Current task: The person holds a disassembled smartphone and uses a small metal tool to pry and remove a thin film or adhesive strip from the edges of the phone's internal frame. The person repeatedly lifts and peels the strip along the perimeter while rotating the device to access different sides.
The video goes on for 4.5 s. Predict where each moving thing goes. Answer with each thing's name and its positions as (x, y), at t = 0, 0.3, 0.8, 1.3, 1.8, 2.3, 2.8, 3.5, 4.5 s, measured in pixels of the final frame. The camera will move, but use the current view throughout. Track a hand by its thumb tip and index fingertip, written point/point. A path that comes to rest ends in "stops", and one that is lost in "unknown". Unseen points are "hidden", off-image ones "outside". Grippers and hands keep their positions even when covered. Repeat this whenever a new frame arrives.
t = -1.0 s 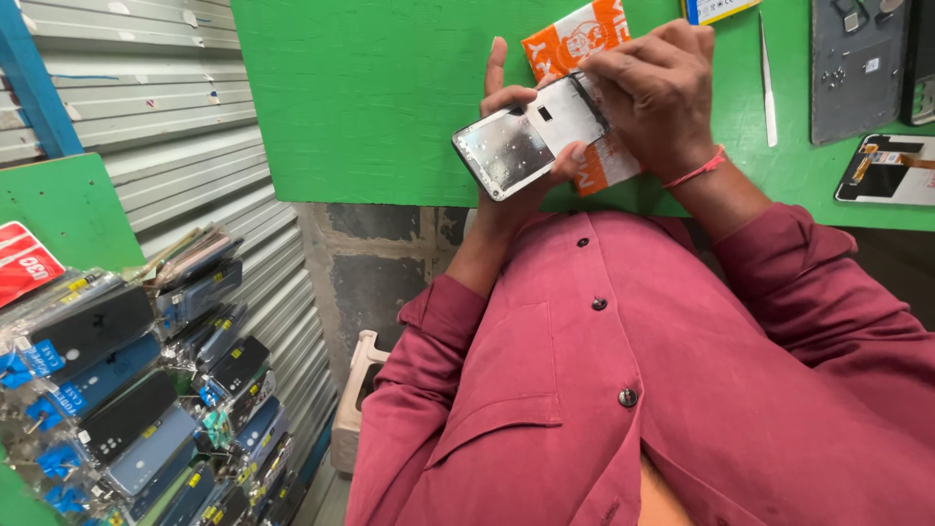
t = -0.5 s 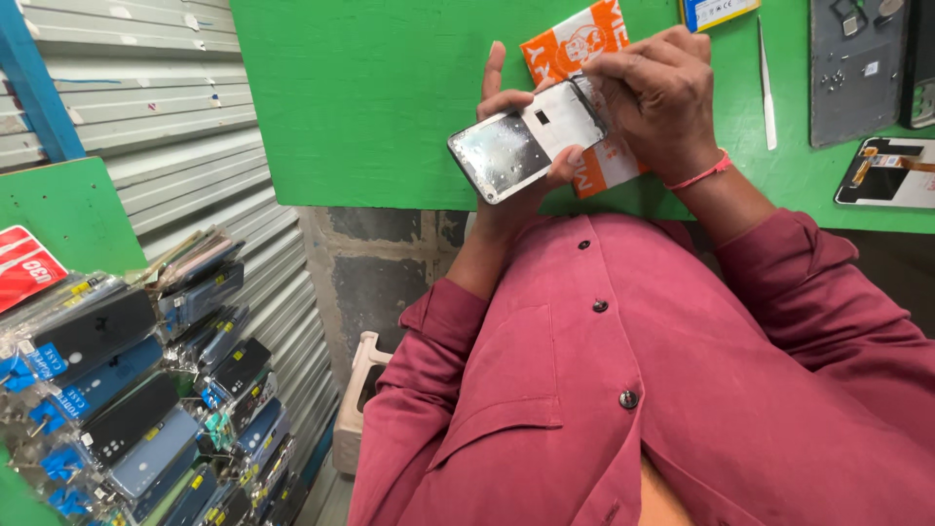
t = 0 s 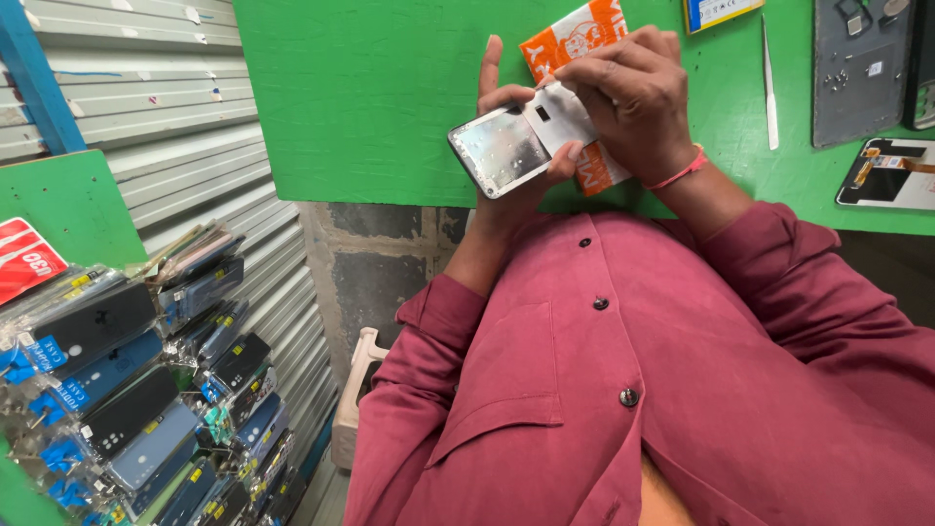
smartphone internal frame: (523, 139) (523, 136) (525, 140) (526, 142) (532, 170) (526, 191) (510, 175) (525, 186) (551, 188)
small flat metal pry tool: (580, 88) (580, 89) (580, 90) (601, 89) (626, 87) (633, 102) hidden hidden (617, 140)
left hand: (579, 145)/(529, 88) (578, 144)/(528, 90) (577, 147)/(527, 92) (577, 151)/(527, 90) (588, 204)/(547, 119) (583, 230)/(543, 135) (551, 224)/(522, 120) (572, 236)/(548, 127) (599, 270)/(568, 118)
right hand: (585, 80)/(576, 76) (589, 79)/(580, 76) (582, 79)/(575, 76) (581, 75)/(579, 64) (578, 102)/(595, 96) (601, 117)/(595, 115) (658, 92)/(621, 100) (644, 123)/(620, 120) (612, 177)/(620, 160)

